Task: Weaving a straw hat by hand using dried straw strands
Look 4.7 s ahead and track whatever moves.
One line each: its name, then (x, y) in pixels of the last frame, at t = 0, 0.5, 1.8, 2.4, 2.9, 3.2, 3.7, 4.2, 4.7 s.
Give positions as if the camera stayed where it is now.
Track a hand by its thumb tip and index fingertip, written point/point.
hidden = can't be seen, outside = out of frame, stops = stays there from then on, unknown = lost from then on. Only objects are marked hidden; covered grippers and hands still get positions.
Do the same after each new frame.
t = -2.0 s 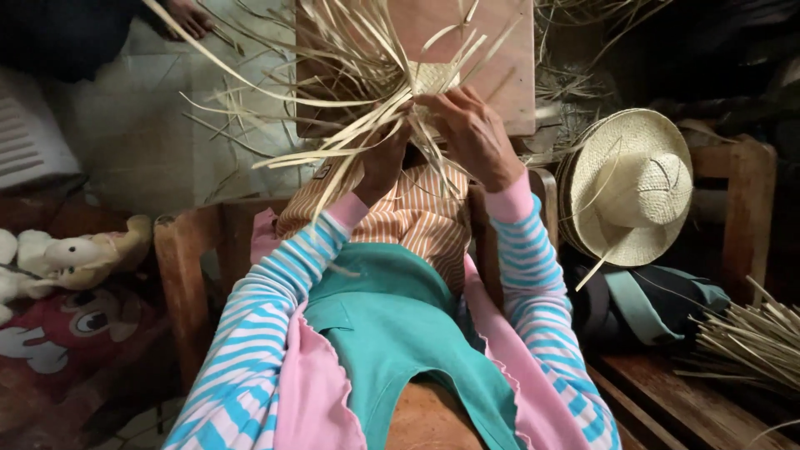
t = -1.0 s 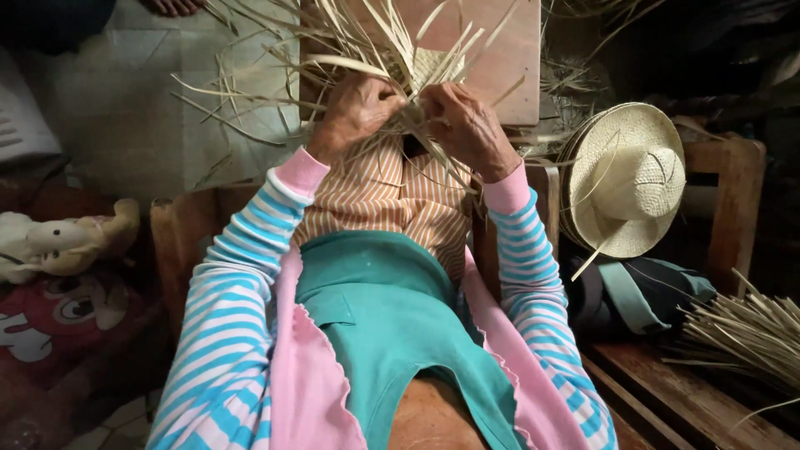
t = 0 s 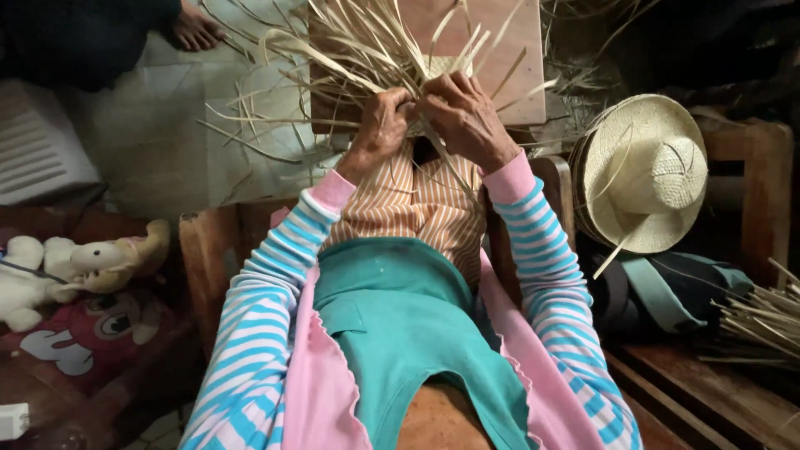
partly woven straw hat with loose strands: (422, 79) (429, 79) (438, 88) (444, 94) (427, 95) (429, 91) (438, 97) (433, 101) (438, 107)
left hand: (419, 106)/(409, 114) (428, 115)/(433, 92) (436, 120)/(434, 110) (431, 116)/(434, 116) (430, 122)/(427, 116) (433, 125)/(431, 121) (426, 123)/(431, 122) (432, 120)/(432, 123) (431, 130)/(430, 138)
right hand: (419, 114)/(415, 107) (423, 107)/(425, 100) (457, 101)/(468, 105) (503, 55)/(509, 57) (433, 113)/(436, 112) (425, 103)/(428, 101) (443, 139)/(430, 148) (430, 125)/(429, 123) (442, 108)/(445, 110)

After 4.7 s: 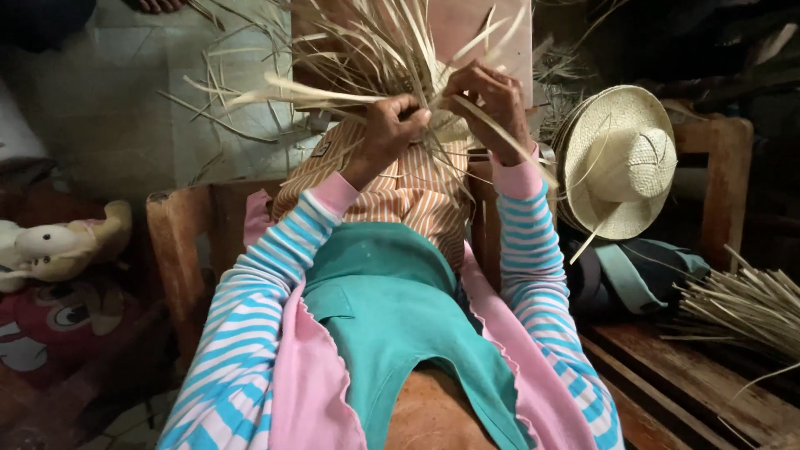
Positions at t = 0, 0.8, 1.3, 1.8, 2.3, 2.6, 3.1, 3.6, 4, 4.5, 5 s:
left hand: (426, 114)/(424, 122) (435, 120)/(435, 112) (435, 101)/(433, 112) (434, 113)/(421, 129) (395, 118)/(398, 114) (406, 129)/(409, 116) (433, 121)/(432, 122) (435, 107)/(433, 112) (440, 108)/(426, 120) (414, 104)/(408, 101) (422, 105)/(414, 122)
right hand: (440, 90)/(443, 93) (435, 108)/(435, 114) (439, 129)/(436, 131) (441, 136)/(433, 131) (441, 120)/(436, 104) (439, 121)/(435, 103) (436, 124)/(433, 109) (449, 117)/(450, 113) (484, 146)/(481, 142) (443, 127)/(442, 108) (423, 128)/(431, 107)

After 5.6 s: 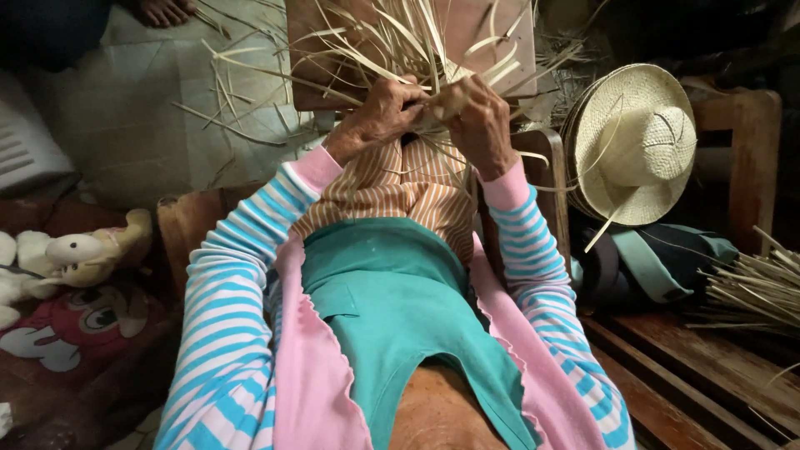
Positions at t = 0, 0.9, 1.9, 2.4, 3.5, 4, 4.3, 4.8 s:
partly woven straw hat with loose strands: (435, 80) (437, 77) (442, 89) (436, 85) (446, 100) (445, 102) stops
left hand: (437, 109)/(427, 113) (424, 103)/(412, 117) (434, 110)/(423, 125) (442, 111)/(443, 107) (433, 118)/(432, 123) (438, 121)/(434, 127) (430, 125)/(422, 136) (440, 125)/(433, 96)
right hand: (430, 103)/(440, 105) (443, 84)/(440, 98) (467, 88)/(465, 79) (441, 106)/(439, 103) (444, 132)/(444, 122) (443, 112)/(439, 120) (446, 89)/(445, 96) (451, 114)/(454, 109)

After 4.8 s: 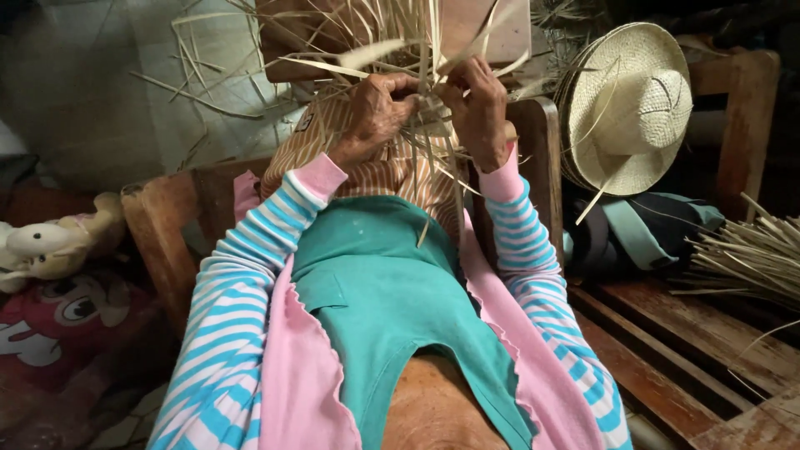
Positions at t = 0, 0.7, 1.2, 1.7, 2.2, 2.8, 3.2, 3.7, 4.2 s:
partly woven straw hat with loose strands: (430, 75) (434, 77) (429, 69) (424, 75) (417, 68) outside outside outside outside
left hand: (429, 96)/(421, 63) (429, 89)/(423, 84) (424, 89)/(418, 86) (416, 85)/(401, 93) (402, 78)/(388, 90) outside/(402, 0) outside outside outside/(355, 1)
right hand: (441, 84)/(444, 78) (425, 123)/(423, 122) (442, 90)/(436, 89) (416, 110)/(422, 102) (415, 100)/(427, 84) outside outside outside outside

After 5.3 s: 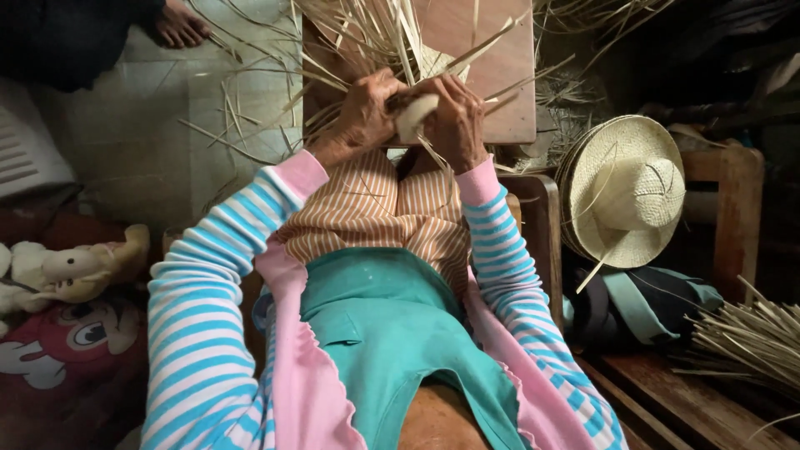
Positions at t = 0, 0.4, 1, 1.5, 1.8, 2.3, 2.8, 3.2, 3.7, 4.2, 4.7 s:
partly woven straw hat with loose strands: (422, 72) (440, 79) (445, 76) (449, 82) (441, 79) (450, 87) (424, 86) (424, 87) (429, 89) (429, 89) (435, 93)
left hand: (421, 104)/(404, 98) (428, 106)/(417, 110) (430, 110)/(425, 103) (434, 114)/(428, 114) (424, 117)/(420, 112) (433, 115)/(427, 125) (418, 111)/(415, 105) (424, 112)/(421, 106) (425, 118)/(425, 113) (424, 121)/(427, 120) (424, 125)/(425, 124)
right hand: (417, 99)/(417, 93) (426, 111)/(419, 112) (433, 105)/(432, 102) (447, 92)/(453, 99) (446, 98)/(461, 99) (504, 51)/(509, 43) (432, 100)/(427, 98) (427, 99)/(426, 99) (437, 95)/(434, 96) (428, 109)/(430, 114) (431, 128)/(430, 127)

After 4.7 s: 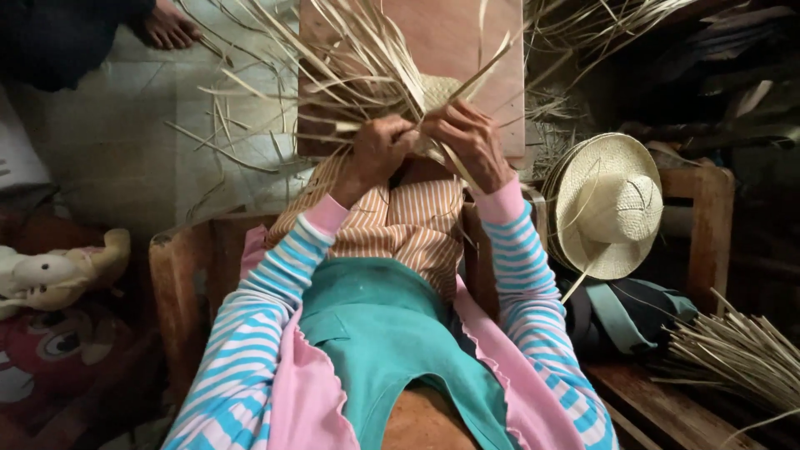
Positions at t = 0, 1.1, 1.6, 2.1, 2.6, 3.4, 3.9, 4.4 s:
partly woven straw hat with loose strands: (428, 101) (418, 104) (410, 109) (413, 110) (425, 112) (430, 112) (433, 120) (423, 115)
left hand: (415, 133)/(416, 131) (415, 125)/(414, 123) (416, 132)/(408, 144) (424, 135)/(423, 124) (412, 130)/(406, 142) (422, 138)/(413, 136) (427, 151)/(420, 145) (418, 140)/(406, 150)
right hand: (424, 136)/(422, 135) (412, 137)/(414, 130) (414, 107)/(407, 113) (421, 114)/(415, 112) (424, 168)/(435, 152) (434, 145)/(424, 130) (436, 190)/(438, 194) (424, 141)/(424, 137)

